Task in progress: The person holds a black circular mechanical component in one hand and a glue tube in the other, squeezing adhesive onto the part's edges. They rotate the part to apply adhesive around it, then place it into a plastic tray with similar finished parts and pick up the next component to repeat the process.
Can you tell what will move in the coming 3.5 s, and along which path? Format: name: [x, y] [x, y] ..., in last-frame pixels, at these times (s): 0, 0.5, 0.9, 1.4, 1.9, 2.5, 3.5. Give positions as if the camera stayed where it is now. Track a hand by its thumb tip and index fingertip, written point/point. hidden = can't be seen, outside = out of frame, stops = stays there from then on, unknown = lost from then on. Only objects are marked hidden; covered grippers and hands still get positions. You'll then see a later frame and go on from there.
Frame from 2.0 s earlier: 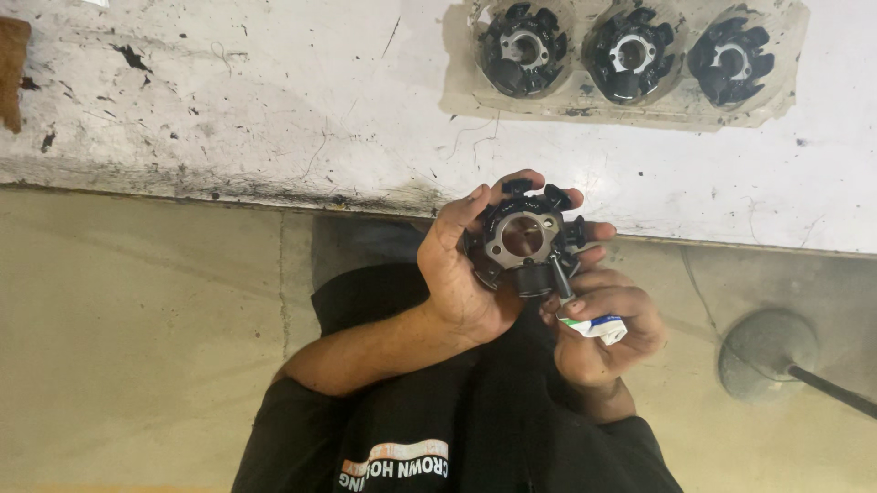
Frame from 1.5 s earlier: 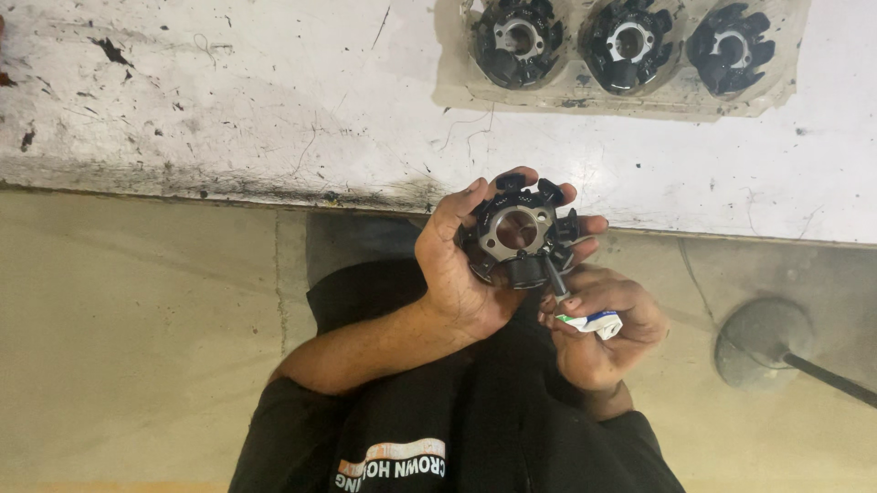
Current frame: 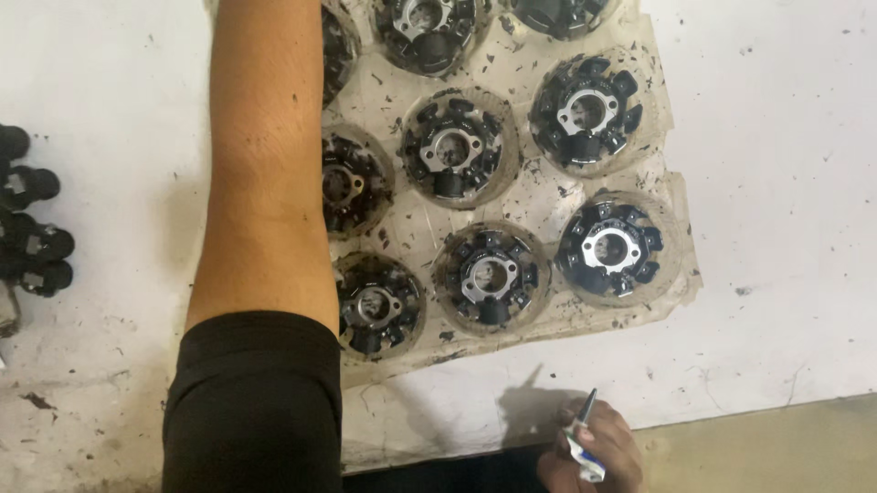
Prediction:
white glue tube with dark nozzle: [581, 449] [572, 458] [578, 440] [599, 375] outside outside outside
black circular stator with metal hub: hidden hidden hidden [352, 448] outside outside [413, 489]
right hand: [554, 441]/[587, 432] [562, 453]/[566, 432] [547, 432]/[579, 420] [584, 364]/[604, 356] outside outside outside

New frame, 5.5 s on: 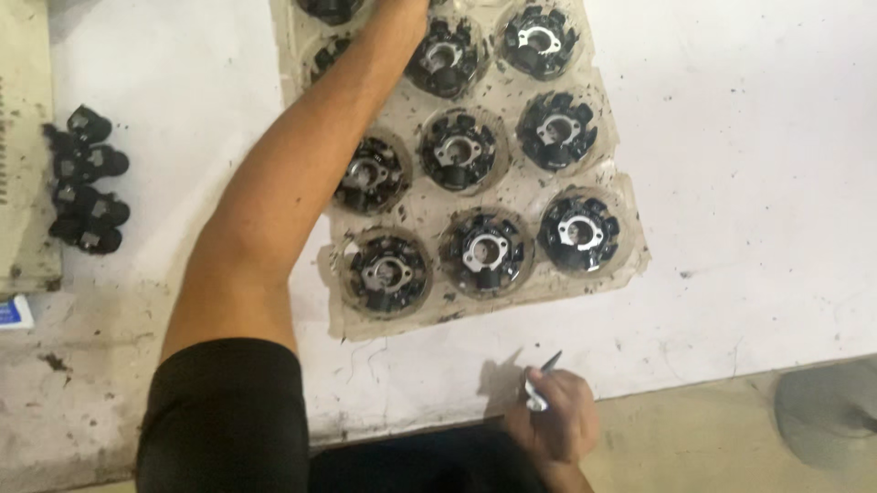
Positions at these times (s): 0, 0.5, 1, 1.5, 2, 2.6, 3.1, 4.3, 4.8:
white glue tube with dark nozzle: [534, 388] [519, 448] [528, 404] [666, 226] [726, 272] [699, 253] outside outside outside
clear plastic tray of circular stators: [449, 110] [449, 110] [446, 110] [462, 113] [529, 139] [561, 141] outside hidden hidden
right hand: [531, 377]/[541, 370] [518, 445]/[515, 436] [525, 404]/[536, 385] [654, 221]/[658, 219] [710, 255]/[710, 255] [685, 242]/[696, 226] outside outside outside

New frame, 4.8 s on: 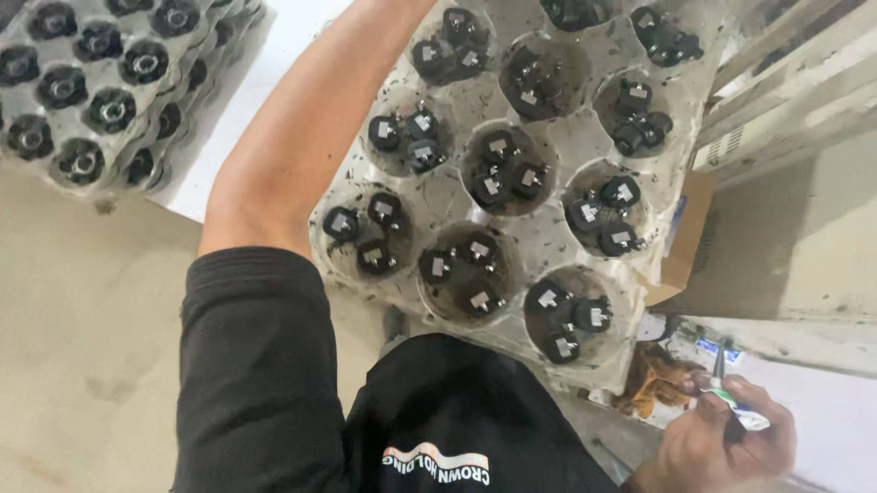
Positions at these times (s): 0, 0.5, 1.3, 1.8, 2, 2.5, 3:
white glue tube with dark nozzle: [726, 398] [642, 439] [399, 340] [400, 350] [397, 350] [380, 342] [385, 348]
small black coil with metal core: hidden outside [367, 255] [372, 262] [366, 259] [347, 259] [339, 284]
left hand: [434, 52]/[429, 36] [470, 33]/outside [361, 267]/[374, 223] [361, 279]/[382, 234] [357, 278]/[378, 230] [339, 283]/[364, 233] [307, 297]/[367, 264]
right hand: [715, 386]/[732, 396] [627, 412]/[650, 427] [397, 327]/[392, 318] [398, 337]/[396, 330] [395, 338]/[392, 332] [373, 324]/[382, 319] [384, 332]/[375, 325]

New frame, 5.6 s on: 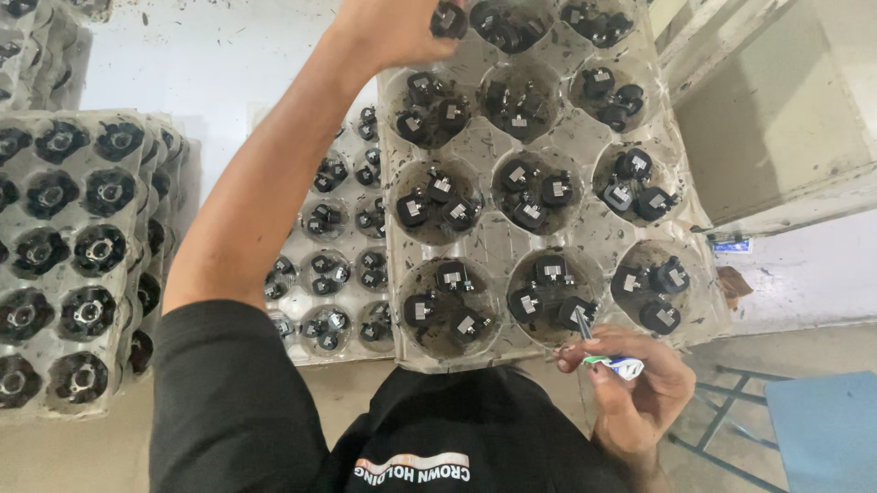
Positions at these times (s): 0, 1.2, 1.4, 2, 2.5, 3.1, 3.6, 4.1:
white glue tube with dark nozzle: [607, 362] [501, 394] [502, 401] [495, 432] [483, 443] [495, 442] [497, 440] [487, 436]
small black coil with metal core: hidden [439, 339] [441, 345] [435, 361] [427, 375] [438, 404] [441, 403] [421, 401]
right hand: [598, 365]/[593, 348] [488, 396]/[484, 387] [489, 402]/[488, 393] [482, 432]/[480, 419] [471, 442]/[468, 432] [475, 450]/[479, 434] [481, 439]/[479, 437] [475, 433]/[469, 431]

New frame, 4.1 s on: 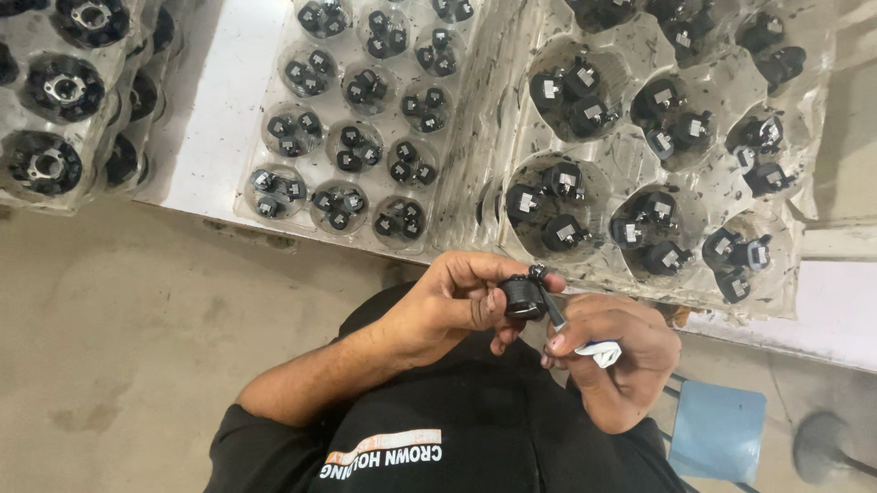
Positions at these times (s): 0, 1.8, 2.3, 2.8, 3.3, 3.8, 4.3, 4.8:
white glue tube with dark nozzle: [585, 348] [772, 309] [752, 279] [728, 282] [686, 274] [647, 323] [635, 336] [628, 358]
small black coil with metal core: hidden hidden hidden outside [577, 178] [564, 249] [565, 294] [562, 298]
right hand: [569, 342]/[565, 339] [798, 322]/[804, 322] [742, 286]/[776, 293] [725, 282]/[747, 295] [694, 274]/[695, 266] [630, 317]/[634, 306] [616, 331]/[620, 321] [609, 352]/[611, 346]

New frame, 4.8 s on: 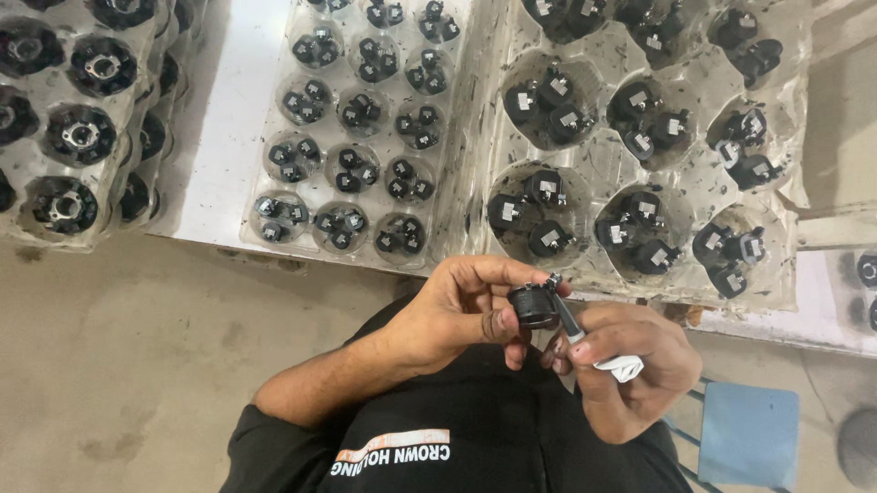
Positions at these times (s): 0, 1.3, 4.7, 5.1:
white glue tube with dark nozzle: [603, 360] [571, 371] [665, 356] [740, 417]
small black coil with metal core: [534, 304] [513, 306] hidden hidden
left hand: [509, 314]/[548, 286] [491, 319]/[524, 278] outside [682, 294]/[714, 284]
right hand: [583, 355]/[586, 349] [562, 385]/[547, 365] [657, 355]/[646, 345] [731, 415]/[726, 403]

